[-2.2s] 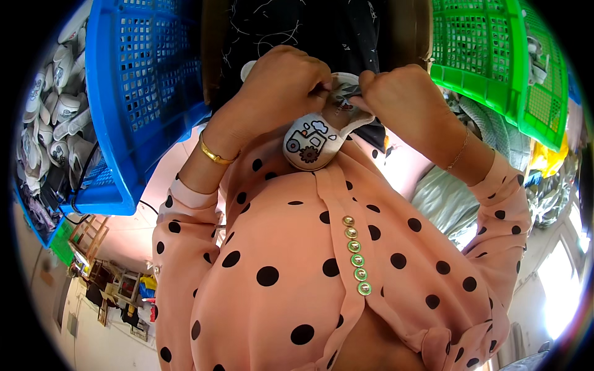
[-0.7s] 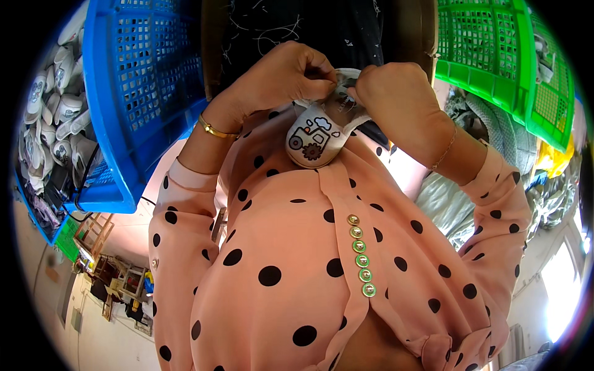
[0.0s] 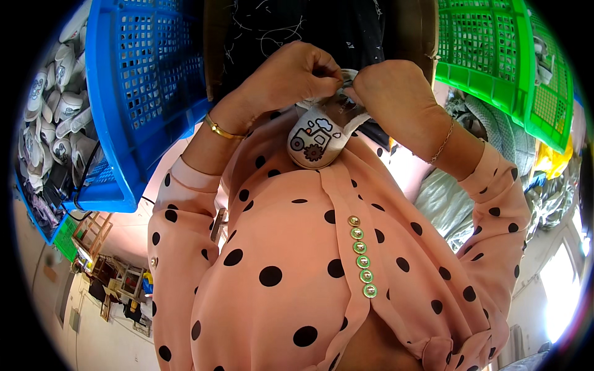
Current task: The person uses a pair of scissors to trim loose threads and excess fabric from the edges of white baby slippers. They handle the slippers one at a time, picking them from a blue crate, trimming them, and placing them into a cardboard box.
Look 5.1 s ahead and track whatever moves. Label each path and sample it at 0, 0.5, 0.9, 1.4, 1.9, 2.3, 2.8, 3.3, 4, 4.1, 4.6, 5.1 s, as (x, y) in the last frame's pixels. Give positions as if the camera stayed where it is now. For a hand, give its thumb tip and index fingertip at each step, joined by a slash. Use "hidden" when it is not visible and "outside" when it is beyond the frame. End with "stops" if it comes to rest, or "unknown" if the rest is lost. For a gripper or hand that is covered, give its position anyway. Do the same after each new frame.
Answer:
white baby slipper with tractor print: (327, 122) (326, 122) (327, 122) (325, 117) (332, 120) (331, 120) (333, 120) (336, 117) stops
small metal scissors: (348, 83) (346, 83) (362, 85) (382, 87) (376, 79) (372, 78) (372, 77) (379, 85) (370, 79) (370, 79) (366, 82) (375, 90)
left hand: (332, 86)/(335, 87) (332, 87)/(336, 84) (335, 78)/(338, 76) outside (332, 89)/(341, 78) (335, 96)/(340, 87) (347, 95)/(345, 84) (350, 87)/(349, 82) (346, 87)/(346, 81) (346, 87)/(346, 81) (350, 89)/(351, 83) (338, 58)/(337, 62)
right hand: (376, 98)/(374, 97) (372, 96)/(371, 96) (351, 97)/(370, 96) (368, 103)/(396, 87) (370, 88)/(372, 88) (369, 88)/(374, 93) (364, 84)/(372, 86) (388, 95)/(410, 92) (402, 90)/(401, 92) (401, 92)/(401, 91) (400, 90)/(399, 92) (382, 113)/(401, 96)

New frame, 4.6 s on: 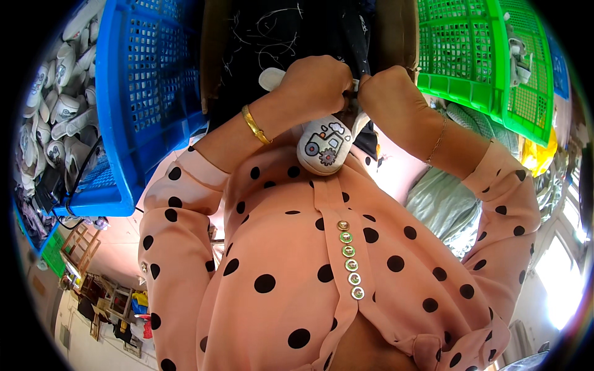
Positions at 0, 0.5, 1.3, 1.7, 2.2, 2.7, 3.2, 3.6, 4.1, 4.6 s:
white baby slipper with tractor print: (332, 128) (330, 128) (342, 93) (332, 95) (340, 91) (342, 93) (340, 93) (342, 93) (341, 92) (327, 96)
small metal scissors: (354, 94) (362, 100) (383, 92) (371, 105) (359, 109) (359, 111) (357, 109) (354, 109) (350, 112) (362, 107)
left hand: (339, 100)/(340, 94) (329, 71)/(328, 74) (318, 93)/(345, 74) (322, 124)/(327, 116) (329, 129)/(338, 118) (335, 130)/(341, 119) (335, 130)/(342, 117) (336, 131)/(342, 120) (336, 131)/(342, 119) (326, 127)/(330, 110)
right hand: (385, 99)/(384, 101) (369, 121)/(386, 104) (371, 103)/(367, 98) (361, 110)/(368, 101) (369, 120)/(384, 123) (380, 126)/(381, 126) (375, 120)/(380, 121) (380, 125)/(375, 123) (373, 125)/(372, 122) (344, 113)/(360, 110)

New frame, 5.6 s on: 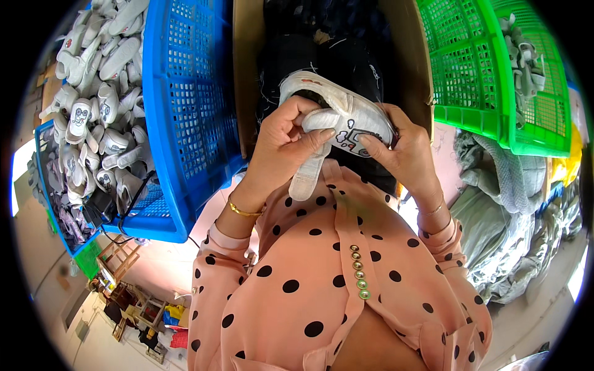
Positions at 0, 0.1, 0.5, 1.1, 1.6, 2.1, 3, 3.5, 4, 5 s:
white baby slipper with tractor print: (339, 114) (339, 108) (488, 54) hidden hidden hidden hidden hidden hidden hidden
white baby slipper with tractor print: hidden hidden hidden hidden (145, 65) (284, 204) (367, 133) (353, 151) (351, 163) (349, 165)
small metal scissors: (394, 135) (397, 130) (395, 127) (393, 125) (386, 105) (286, 174) (387, 148) (380, 163) (390, 153) (362, 139)
left hand: (330, 133)/(327, 115) (328, 126)/(325, 109) (207, 155)/(205, 152) (185, 98)/(187, 90) (150, 84)/(143, 86) (263, 161)/(267, 167) (432, 276)/(428, 284) (345, 156)/(349, 113) (346, 169)/(358, 132) (348, 126)/(349, 123)
right hand: (360, 136)/(374, 110) (363, 130)/(371, 105) (506, 92)/(493, 88) (406, 111)/(386, 117) (367, 113)/(361, 125) (290, 192)/(283, 163) (370, 150)/(375, 165) (362, 164)/(362, 172) (370, 158)/(372, 178) (359, 152)/(382, 150)

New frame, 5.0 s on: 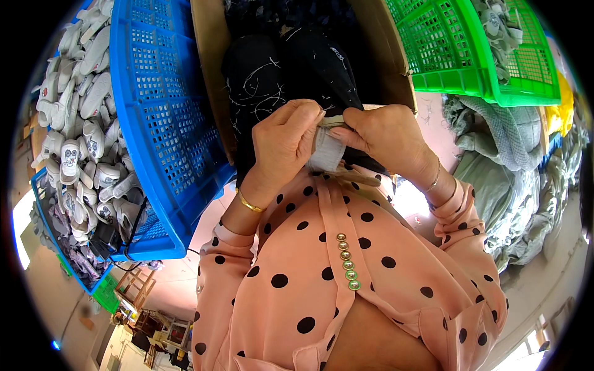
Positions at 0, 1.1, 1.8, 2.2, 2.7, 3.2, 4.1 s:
white baby slipper with tractor print: (327, 150) (330, 146) (330, 145) (332, 142) (326, 146) (329, 146) (342, 152)
small metal scissors: (336, 122) (351, 113) (354, 114) (352, 112) (349, 115) (353, 115) (357, 132)
left hand: (317, 111)/(318, 108) (292, 109)/(298, 120) (317, 132)/(317, 129) (315, 127)/(312, 126) (305, 149)/(308, 143) (303, 115)/(306, 125) (330, 114)/(327, 137)
right hand: (335, 135)/(360, 129) (334, 132)/(346, 115) (334, 131)/(346, 113) (335, 128)/(345, 111) (330, 136)/(343, 115) (336, 133)/(349, 114) (355, 135)/(378, 126)

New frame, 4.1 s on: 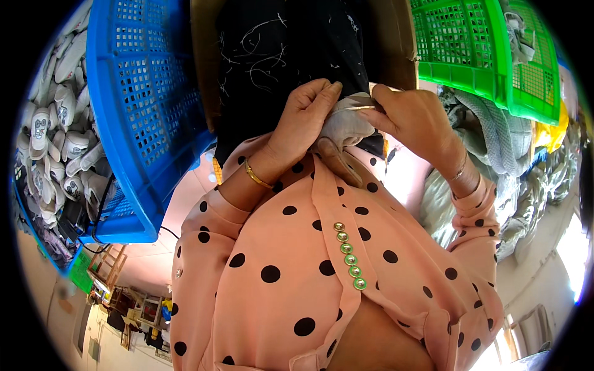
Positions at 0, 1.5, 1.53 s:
white baby slipper with tractor print: (345, 128) (310, 162) (310, 163)
small metal scissors: (364, 109) (354, 114) (353, 115)
left hand: (339, 85)/(332, 110) (313, 109)/(321, 109) (312, 108)/(320, 109)
right hand: (363, 112)/(387, 106) (329, 133)/(330, 125) (329, 132)/(333, 121)

